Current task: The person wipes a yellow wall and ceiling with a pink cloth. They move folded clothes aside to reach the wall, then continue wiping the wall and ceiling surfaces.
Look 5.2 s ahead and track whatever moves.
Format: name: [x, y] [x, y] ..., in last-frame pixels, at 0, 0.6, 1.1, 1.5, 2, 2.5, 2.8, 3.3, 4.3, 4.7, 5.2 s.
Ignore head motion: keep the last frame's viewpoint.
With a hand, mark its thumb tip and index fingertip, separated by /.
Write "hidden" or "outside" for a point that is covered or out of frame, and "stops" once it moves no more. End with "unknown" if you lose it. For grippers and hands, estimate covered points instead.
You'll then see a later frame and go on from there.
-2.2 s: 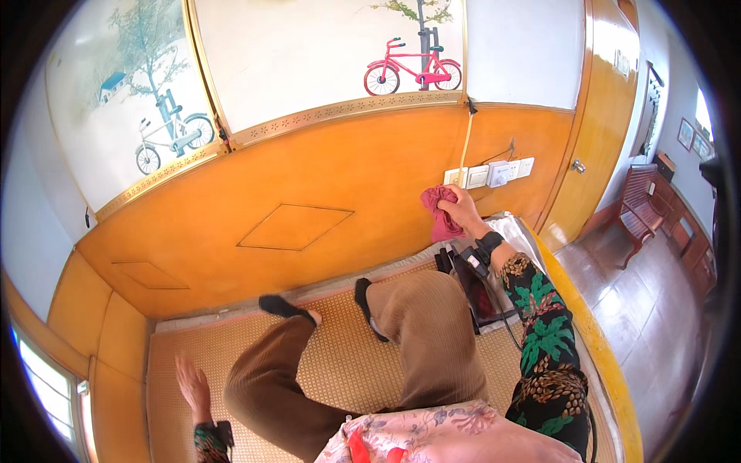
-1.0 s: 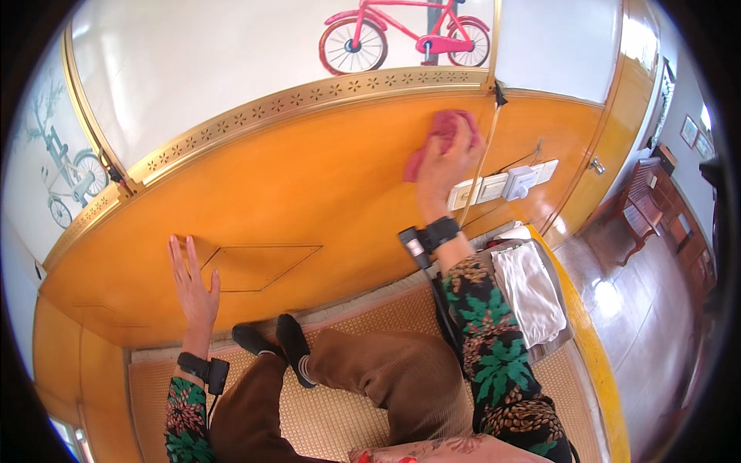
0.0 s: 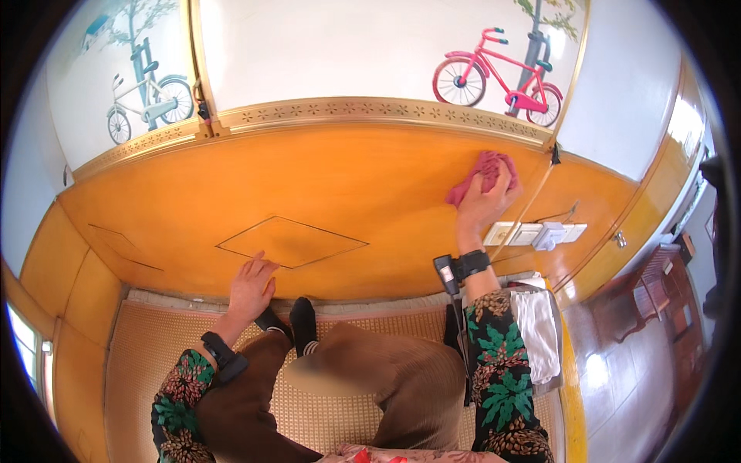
pink cloth: [486, 176] [475, 169] [303, 150] [372, 202] [430, 224] [321, 235] [363, 229] [336, 222] [222, 180] [331, 152] [260, 142]
left hand: [270, 283]/[275, 267] [268, 295]/[269, 289] [263, 299]/[263, 296] [257, 303]/[258, 300] [252, 302]/[253, 299] [254, 305]/[255, 302] [254, 306]/[254, 303] [255, 307]/[255, 305] [255, 310]/[257, 309] stops
right hand: [472, 175]/[487, 158] [456, 169]/[468, 144] [321, 173]/[298, 160] [380, 222]/[358, 212] [426, 241]/[404, 232] [324, 261]/[309, 250] [357, 252]/[340, 243] [336, 241]/[317, 236] [228, 196]/[209, 187] [328, 155]/[311, 130] [271, 154]/[248, 139]

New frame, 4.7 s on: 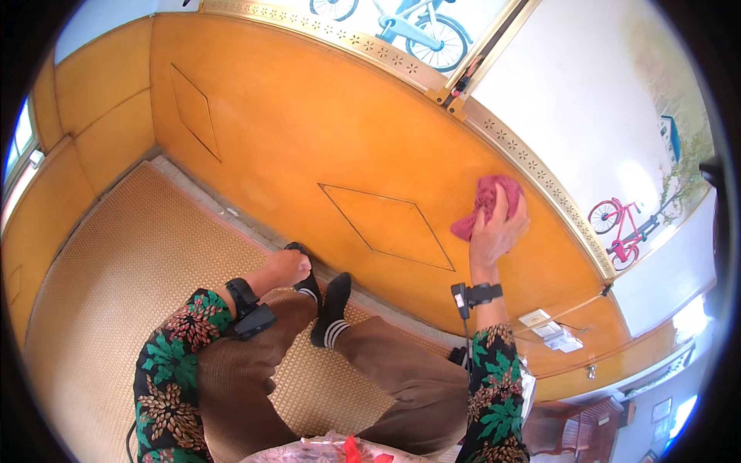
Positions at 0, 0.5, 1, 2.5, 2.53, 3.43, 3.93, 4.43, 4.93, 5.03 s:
pink cloth: [491, 204] [444, 154] [502, 205] [458, 314] [457, 314] [397, 278] [416, 310] [364, 287] [431, 329] [401, 314]
left hand: [306, 272]/[304, 271] [299, 271]/[298, 273] [291, 273]/[289, 271] [175, 270]/[178, 265] [176, 273]/[179, 268] [181, 291]/[187, 284] [157, 280]/[163, 275] [159, 268]/[165, 264] [149, 268]/[155, 263] [153, 266]/[159, 263]
right hand: [482, 201]/[493, 180] [443, 168]/[438, 144] [496, 205]/[502, 194] [475, 310]/[479, 322] [470, 311]/[471, 324] [405, 273]/[419, 287] [431, 304]/[435, 306] [374, 286]/[377, 296] [441, 321]/[446, 333] [409, 306]/[418, 316]

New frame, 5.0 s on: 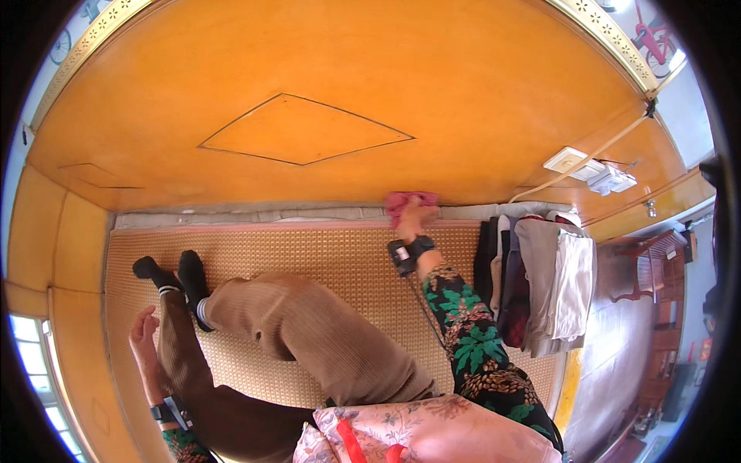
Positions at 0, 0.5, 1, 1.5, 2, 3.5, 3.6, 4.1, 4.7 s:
pink cloth: [409, 206] [391, 198] [295, 199] [296, 178] [324, 176] [282, 99] [273, 98] [187, 47] [193, 62]
left hand: [147, 316]/[151, 309] [143, 326]/[147, 319] [141, 330]/[145, 323] [137, 336]/[142, 329] [137, 338]/[143, 330] [148, 331]/[150, 323] [149, 328]/[151, 321] stops
right hand: [411, 194]/[430, 199] [396, 182]/[385, 181] [289, 189]/[289, 178] [293, 199]/[281, 193] [334, 197]/[316, 191] [293, 111]/[266, 103] [282, 107]/[255, 99] [202, 62]/[173, 46] [195, 88]/[161, 76]

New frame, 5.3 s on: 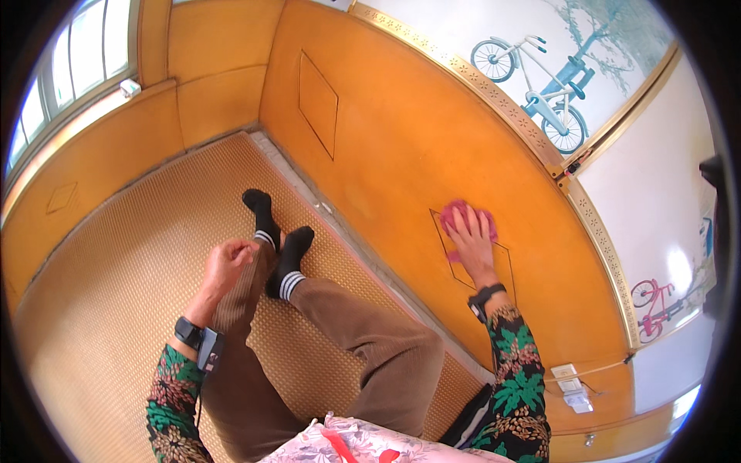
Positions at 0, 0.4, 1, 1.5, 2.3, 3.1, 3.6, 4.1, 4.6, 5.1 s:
pink cloth: [467, 225] [423, 210] [441, 279] [381, 225] [440, 219] [461, 274] [382, 255] [394, 255] [420, 263] [469, 225]
left hand: [249, 249]/[254, 249] [253, 251]/[260, 249] [261, 250]/[267, 249] [257, 248]/[262, 249] [236, 238]/[243, 240] [225, 225]/[230, 223] [156, 232]/[161, 231] [173, 332]/[152, 325] [194, 353]/[176, 346] [207, 404]/[200, 415]
right hand: [454, 245]/[450, 223] [414, 226]/[404, 207] [435, 294]/[425, 280] [368, 238]/[363, 225] [426, 235]/[422, 217] [464, 278]/[474, 292] [404, 246]/[393, 237] [415, 242]/[408, 242] [435, 253]/[433, 245] [456, 235]/[453, 220]

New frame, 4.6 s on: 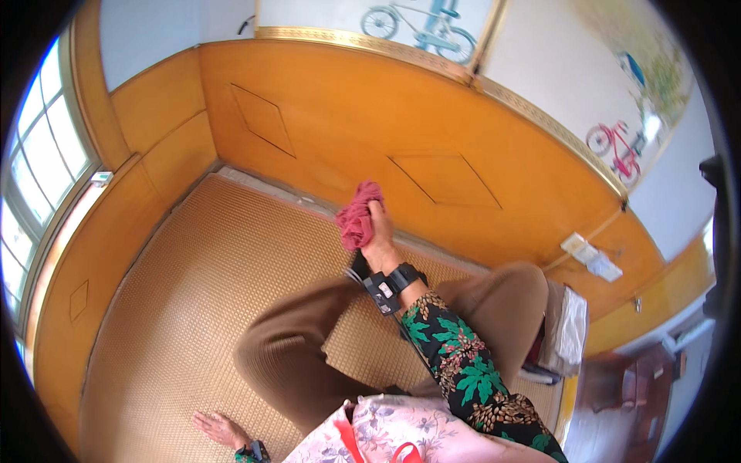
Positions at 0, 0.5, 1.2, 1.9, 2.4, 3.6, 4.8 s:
pink cloth: [360, 215] [375, 147] [405, 201] [438, 273] [428, 302] [295, 217] [281, 257]
left hand: [213, 413]/[194, 413] [258, 460]/outside outside outside [448, 321]/[434, 292] [304, 203]/[255, 211] [285, 248]/[252, 258]
right hand: [368, 198]/[363, 191] [374, 167]/[355, 150] [405, 227]/[373, 213] [446, 281]/[441, 271] [436, 301]/[422, 275] [493, 282]/[482, 273] [486, 285]/[476, 280]

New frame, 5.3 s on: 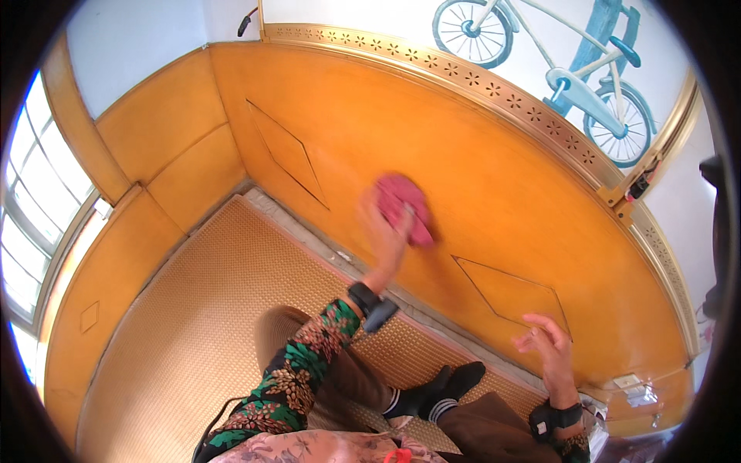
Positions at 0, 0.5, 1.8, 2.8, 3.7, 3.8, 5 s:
pink cloth: [403, 206] [406, 239] [407, 272] [334, 230] [379, 126] [367, 118] [346, 140]
left hand: [409, 207]/[375, 188] [407, 234]/[381, 217] [395, 265]/[379, 266] [321, 223]/[322, 231] [362, 113]/[345, 94] [356, 107]/[338, 89] [337, 134]/[319, 117]
right hand: [535, 329]/[526, 319] [522, 323]/[514, 315] [514, 333]/[508, 324] [515, 342]/[508, 332] [490, 321]/[484, 315] [489, 321]/[483, 315] [481, 323]/[474, 317]

